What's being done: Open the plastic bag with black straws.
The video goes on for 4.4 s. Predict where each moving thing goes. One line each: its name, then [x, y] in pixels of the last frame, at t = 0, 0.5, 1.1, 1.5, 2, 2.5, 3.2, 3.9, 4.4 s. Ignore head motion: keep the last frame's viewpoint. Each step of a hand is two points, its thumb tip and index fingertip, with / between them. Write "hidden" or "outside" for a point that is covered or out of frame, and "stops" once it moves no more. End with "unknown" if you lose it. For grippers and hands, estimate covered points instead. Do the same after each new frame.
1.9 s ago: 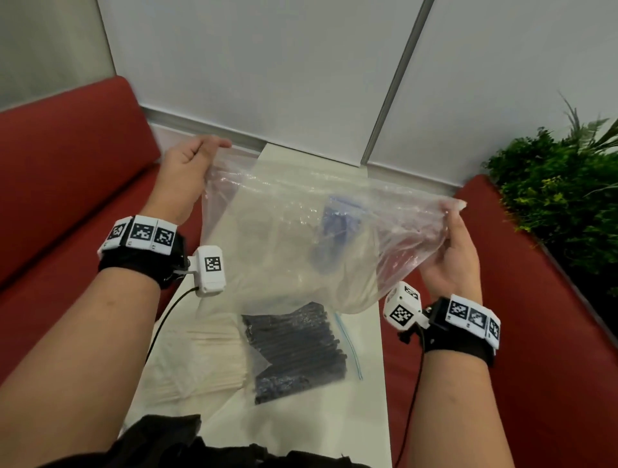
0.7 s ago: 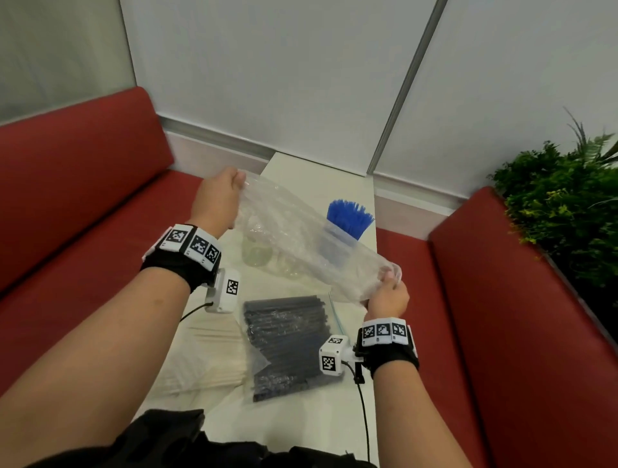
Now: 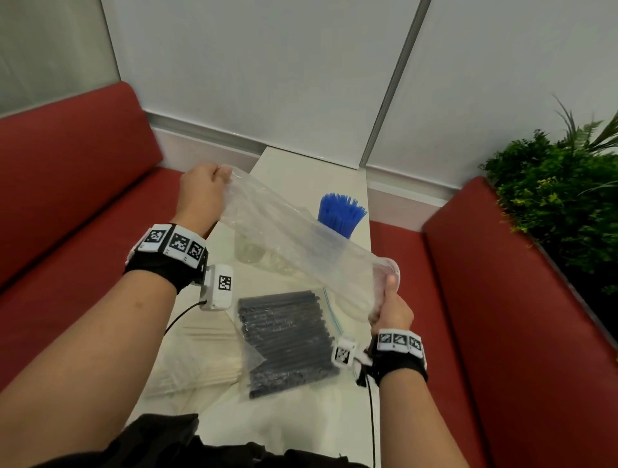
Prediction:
empty clear plastic bag: [304, 246] [248, 261] [292, 250] [313, 264] [321, 271] [296, 261] [339, 265] [388, 316] [385, 350]
zip bag of black straws: [287, 341] [287, 341] [287, 341] [287, 341] [287, 341] [287, 341] [287, 341] [287, 341] [296, 326]
left hand: [226, 168]/[227, 183] [285, 186]/[294, 185] [237, 165]/[260, 196] [273, 229]/[283, 217] [261, 236]/[268, 234] [293, 243]/[298, 255] [310, 240]/[327, 260] [374, 301]/[392, 336] [346, 374]/[339, 334]
right hand: [389, 280]/[381, 300] [331, 262]/[341, 244] [357, 226]/[359, 226] [372, 264]/[368, 247] [392, 288]/[379, 279] [307, 273]/[311, 227] [375, 239]/[364, 232] [381, 357]/[399, 330] [402, 365]/[412, 336]

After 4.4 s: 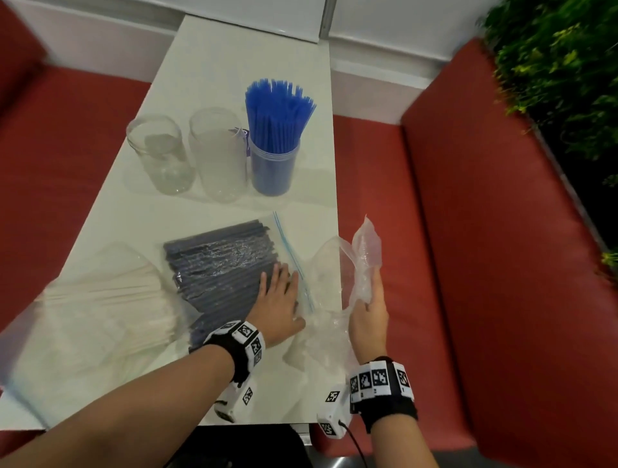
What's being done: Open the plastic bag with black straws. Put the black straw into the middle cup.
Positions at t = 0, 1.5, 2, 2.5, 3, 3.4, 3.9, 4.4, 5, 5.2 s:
empty clear plastic bag: [338, 294] [276, 355] stops
zip bag of black straws: [230, 275] [129, 262] [18, 201] [53, 234] [66, 242] [39, 261] [90, 237] [78, 241] [133, 276] [139, 272]
left hand: [303, 312]/[293, 268] [129, 166]/[159, 181] outside/[43, 54] [80, 61]/[137, 93] [121, 172]/[101, 160] [152, 160]/[152, 186] [157, 208]/[174, 215] [137, 187]/[152, 206] [141, 238]/[138, 247] [134, 234]/[138, 246]
right hand: [362, 302]/[374, 267] [192, 181]/[186, 175] [192, 193]/[181, 185] [174, 171]/[163, 174] [195, 200]/[186, 187] [169, 161]/[172, 191] [230, 210]/[227, 211] [206, 215]/[221, 193] [230, 254]/[219, 208] [219, 250]/[205, 224]

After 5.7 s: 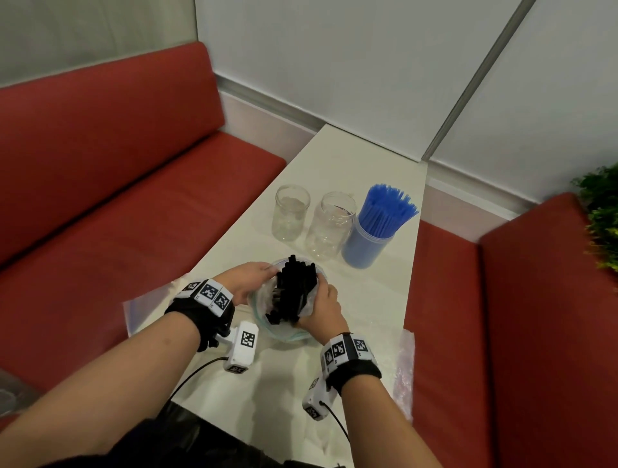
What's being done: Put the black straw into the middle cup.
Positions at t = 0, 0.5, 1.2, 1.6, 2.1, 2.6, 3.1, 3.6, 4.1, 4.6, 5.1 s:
zip bag of black straws: [288, 301] [284, 284] [280, 272] [278, 271] [284, 274] [284, 272] [282, 271] [279, 274] [283, 274] stops
bunch of black straws: hidden hidden [319, 255] [339, 198] [352, 184] [328, 219] [328, 219] [328, 219] [328, 219] [328, 219] hidden
bunch of black straws: hidden hidden hidden hidden hidden hidden hidden [297, 282] [308, 265] [376, 158] [336, 206]
left hand: [279, 268]/[282, 281] [267, 261]/[271, 269] [265, 240]/[265, 247] [266, 236]/[266, 245] [268, 238]/[270, 247] [267, 237]/[271, 246] [266, 240]/[272, 248] [265, 247]/[272, 255] [267, 242]/[273, 251] [270, 239]/[276, 250] [268, 234]/[273, 245]
right hand: [293, 313]/[318, 275] [292, 275]/[302, 262] [310, 245]/[307, 240] [332, 179]/[332, 172] [346, 169]/[352, 168] [350, 184]/[355, 177] [304, 295]/[302, 271] [284, 290]/[290, 278] [302, 264]/[302, 260] [375, 146]/[377, 145] [347, 184]/[357, 175]

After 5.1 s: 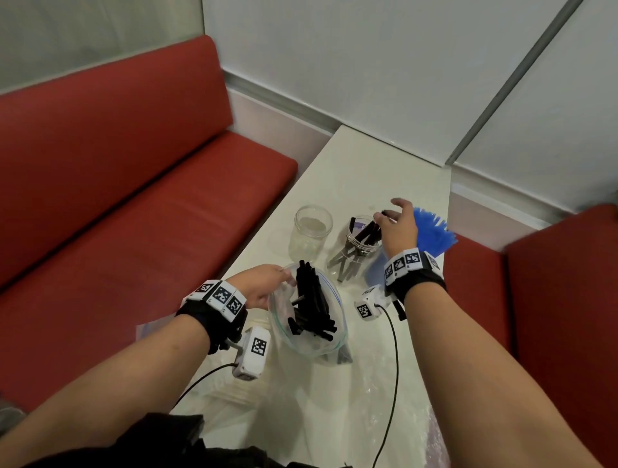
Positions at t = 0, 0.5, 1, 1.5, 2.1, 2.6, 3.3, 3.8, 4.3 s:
bunch of black straws: hidden hidden hidden [326, 312] [325, 293] [338, 282] [394, 206] hidden hidden
right hand: [379, 213]/[391, 202] [356, 278]/[339, 268] [319, 335]/[312, 310] [317, 320]/[312, 306] [315, 297]/[316, 287] [332, 278]/[333, 277] [404, 188]/[405, 186] [352, 234]/[364, 217] [354, 294]/[340, 285]

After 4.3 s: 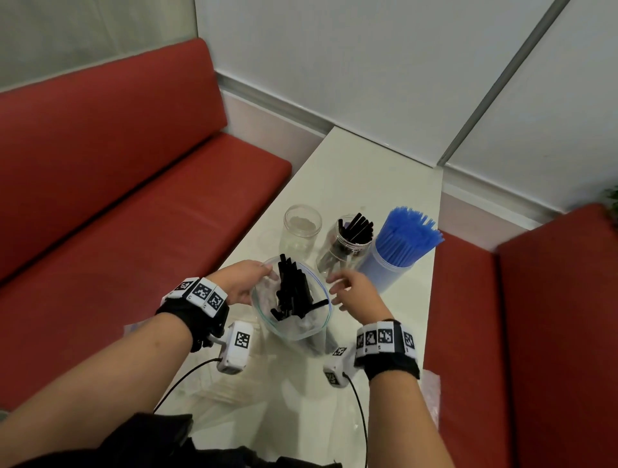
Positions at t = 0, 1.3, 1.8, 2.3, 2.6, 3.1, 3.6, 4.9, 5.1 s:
bunch of black straws: hidden [320, 283] [399, 193] [352, 230] hidden hidden hidden hidden hidden
right hand: [340, 292]/[326, 283] [313, 278]/[312, 275] [403, 179]/[405, 176] [371, 209]/[376, 198] [336, 238]/[348, 218] [317, 294]/[311, 278] [310, 318]/[308, 295] [397, 193]/[401, 187] [390, 195]/[393, 191]

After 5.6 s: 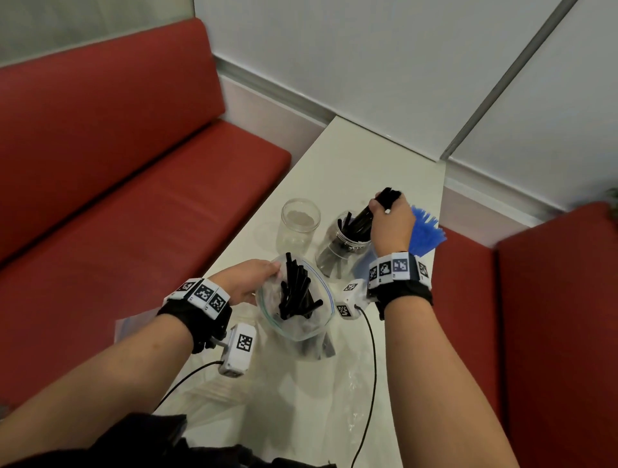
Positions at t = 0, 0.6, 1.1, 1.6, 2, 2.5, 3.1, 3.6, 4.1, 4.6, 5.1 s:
bunch of black straws: hidden hidden hidden [302, 298] [301, 293] [322, 278] [377, 208] hidden hidden hidden hidden
bunch of black straws: hidden hidden hidden hidden hidden hidden hidden hidden hidden [307, 290] [325, 283]
left hand: [278, 264]/[286, 279] [276, 264]/[284, 279] [275, 270]/[285, 283] [280, 268]/[288, 283] [281, 263]/[289, 278] [281, 263]/[291, 275] [278, 260]/[287, 275] [278, 259]/[286, 274] [279, 258]/[286, 273] [290, 266]/[301, 277] [283, 259]/[294, 273]
right hand: [376, 202]/[380, 198] [352, 231]/[358, 207] [308, 330]/[305, 300] [296, 307]/[296, 293] [297, 302]/[293, 287] [315, 267]/[315, 260] [381, 195]/[384, 192] [360, 217]/[359, 201] [355, 233]/[358, 211] [296, 310]/[312, 290] [320, 286]/[320, 275]

